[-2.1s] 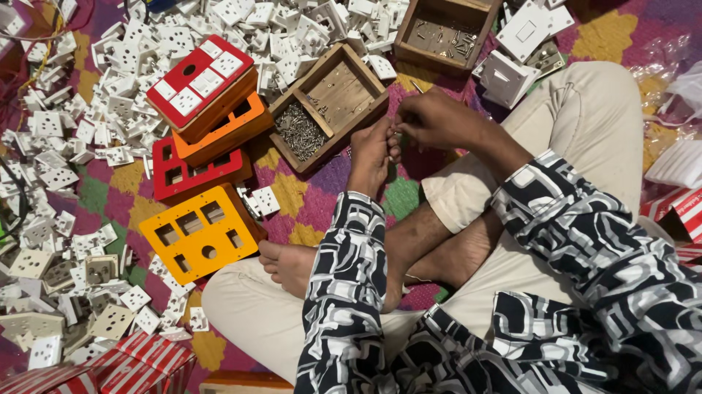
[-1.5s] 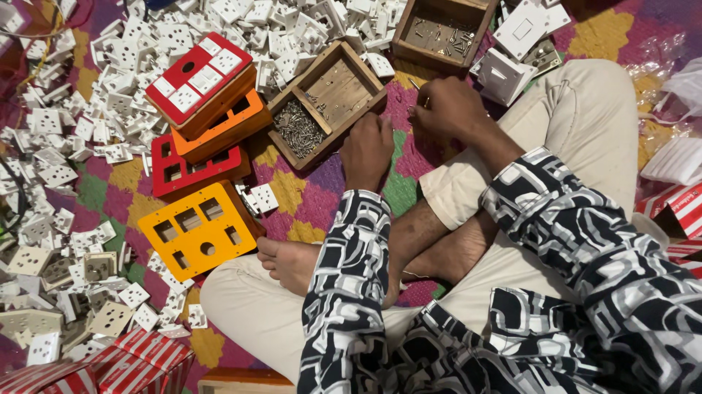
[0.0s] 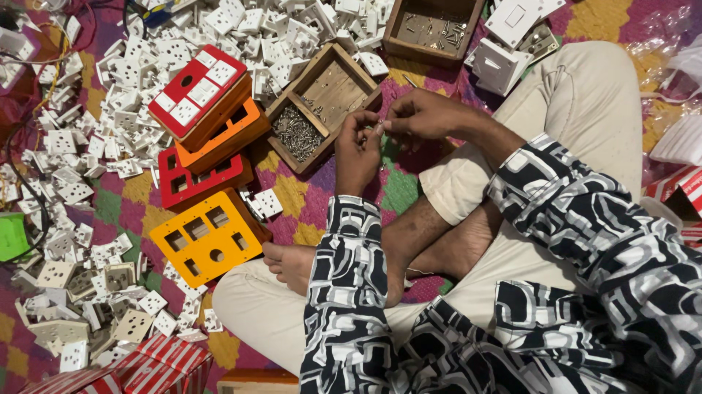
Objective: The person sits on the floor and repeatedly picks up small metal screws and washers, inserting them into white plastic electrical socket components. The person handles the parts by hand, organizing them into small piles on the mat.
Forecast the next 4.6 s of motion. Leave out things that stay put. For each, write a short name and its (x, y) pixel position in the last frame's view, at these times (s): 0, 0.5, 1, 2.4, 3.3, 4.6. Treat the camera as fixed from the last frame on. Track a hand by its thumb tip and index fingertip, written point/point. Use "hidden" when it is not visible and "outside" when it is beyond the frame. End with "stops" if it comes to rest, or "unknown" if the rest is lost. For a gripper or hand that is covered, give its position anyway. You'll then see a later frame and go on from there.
left hand: (382, 127)/(375, 118) (368, 121)/(371, 123) (372, 118)/(376, 130) (356, 110)/(358, 112) (377, 123)/(366, 126) (364, 109)/(364, 108)
right hand: (385, 125)/(391, 136) (387, 129)/(382, 123) (387, 127)/(385, 121) (367, 118)/(364, 123) (409, 111)/(408, 105) (364, 119)/(369, 134)

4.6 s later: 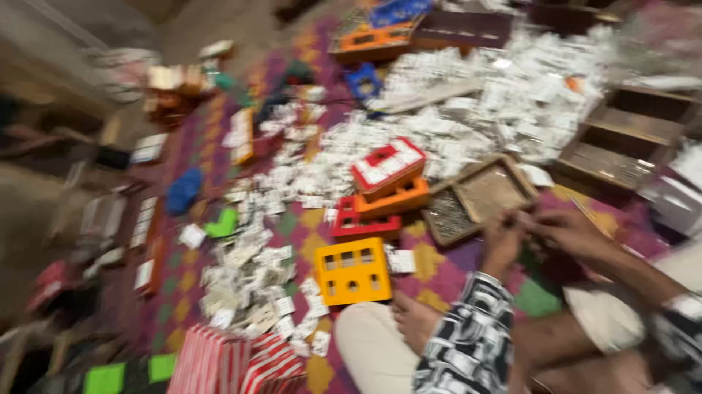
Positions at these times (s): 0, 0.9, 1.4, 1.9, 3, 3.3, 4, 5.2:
small metal screw: hidden hidden (550, 210) (546, 222) (549, 203) (543, 215) (567, 210) hidden
left hand: (529, 212)/(529, 211) (506, 203)/(541, 200) (526, 210)/(529, 202) (542, 218)/(542, 214) (536, 199)/(532, 208) (539, 200)/(531, 206) (562, 211)/(563, 216) (558, 221)/(540, 224)
right hand: (527, 221)/(528, 236) (533, 240)/(521, 225) (558, 219)/(555, 214) (559, 234)/(554, 228) (551, 213)/(564, 236) (546, 215)/(550, 234) (571, 209)/(571, 222) (584, 223)/(579, 213)

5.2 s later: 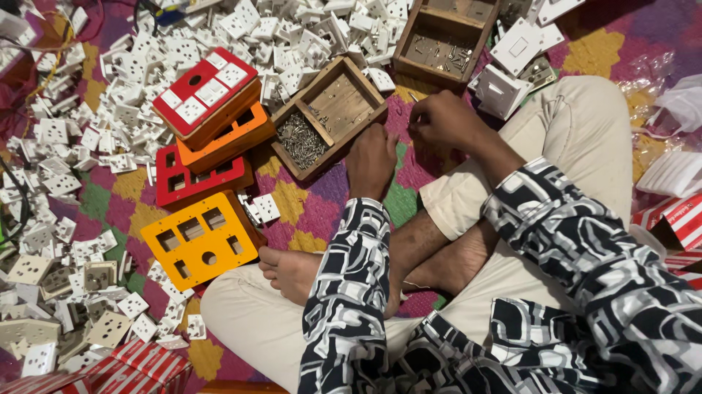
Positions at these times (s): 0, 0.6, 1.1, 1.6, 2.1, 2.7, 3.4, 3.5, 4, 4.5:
left hand: (397, 132)/(382, 138) (366, 159)/(355, 158) (363, 155)/(358, 157) (378, 131)/(381, 127) (394, 141)/(390, 142) (388, 137)/(386, 135) (383, 133)/(380, 143) (381, 131)/(381, 146) (381, 126)/(385, 147) (376, 122)/(389, 146)
right hand: (417, 129)/(412, 120) (411, 112)/(412, 103) (406, 123)/(406, 117) (389, 135)/(389, 143) (393, 133)/(396, 140) (392, 131)/(396, 144) (388, 134)/(391, 144) (387, 136)/(388, 143) (389, 141)/(390, 138) (391, 144)/(392, 149)

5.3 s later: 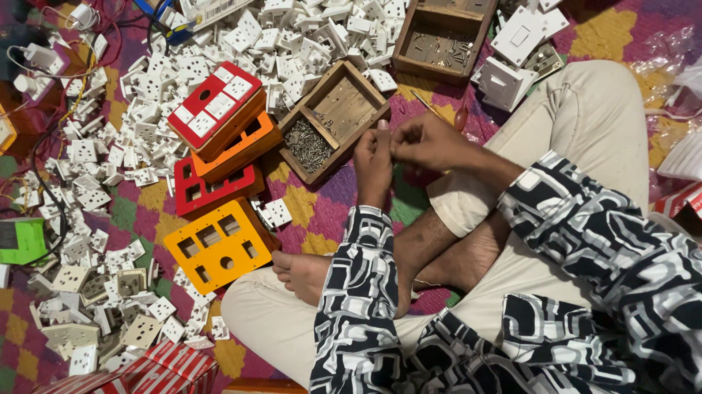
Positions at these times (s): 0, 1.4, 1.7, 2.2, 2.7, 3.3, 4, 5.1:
left hand: (383, 124)/(391, 142) (386, 110)/(401, 128) (389, 107)/(399, 123) (394, 115)/(394, 136) (390, 130)/(384, 149) (378, 152)/(362, 156) (386, 132)/(389, 131) (365, 99)/(396, 96)
right hand: (393, 150)/(393, 154) (394, 119)/(399, 140) (396, 114)/(400, 130) (409, 132)/(397, 121) (424, 131)/(421, 121) (419, 116)/(425, 105) (391, 131)/(401, 146) (385, 115)/(385, 121)

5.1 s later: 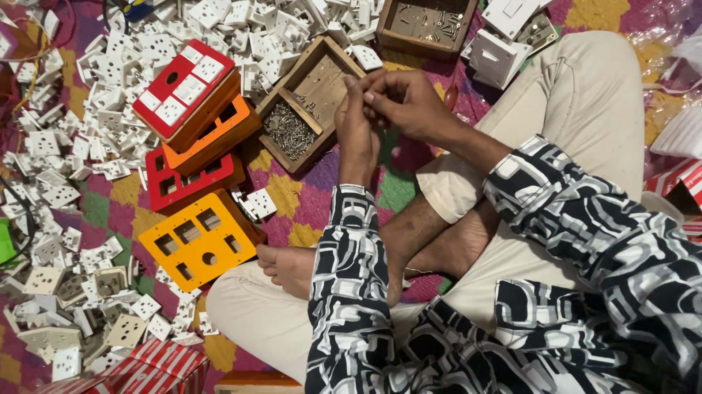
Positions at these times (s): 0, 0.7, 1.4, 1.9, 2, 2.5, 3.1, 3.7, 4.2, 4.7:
left hand: (347, 80)/(380, 76) (336, 90)/(365, 66) (373, 103)/(380, 113) (373, 103)/(376, 124) (370, 102)/(377, 129) (384, 117)/(368, 133) (347, 142)/(342, 155) (363, 110)/(368, 109) (373, 111)/(378, 108) (355, 143)/(344, 151)
right hand: (369, 97)/(369, 103) (384, 81)/(381, 70) (383, 121)/(383, 112) (391, 127)/(387, 116) (396, 118)/(390, 107) (410, 106)/(416, 97) (408, 87)/(414, 83) (378, 120)/(376, 121) (382, 105)/(383, 114) (405, 109)/(408, 102)

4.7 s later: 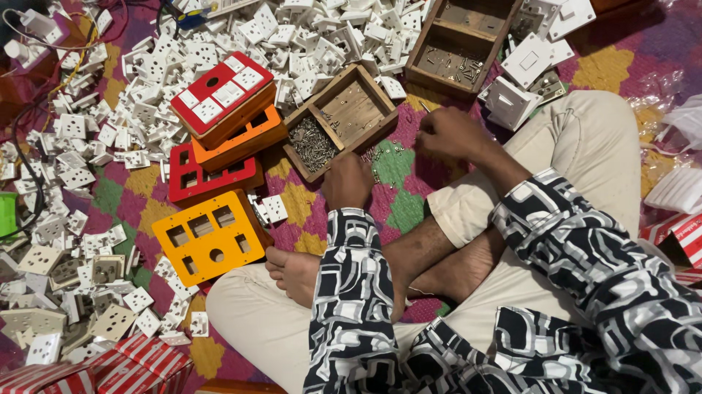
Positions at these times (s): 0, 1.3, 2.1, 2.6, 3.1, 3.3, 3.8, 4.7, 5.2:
left hand: (372, 164)/(360, 169) (384, 148)/(382, 151) (378, 130)/(382, 141) (376, 122)/(381, 142) (383, 127)/(389, 134) (383, 130)/(389, 142) (379, 152)/(361, 167) (372, 173)/(367, 171) (390, 150)/(394, 151)
right hand: (423, 138)/(425, 133) (392, 150)/(394, 144) (390, 141)/(386, 132) (393, 153)/(383, 140) (401, 140)/(397, 131) (409, 139)/(405, 131) (396, 222)/(382, 205) (417, 166)/(405, 145) (405, 141)/(394, 133)

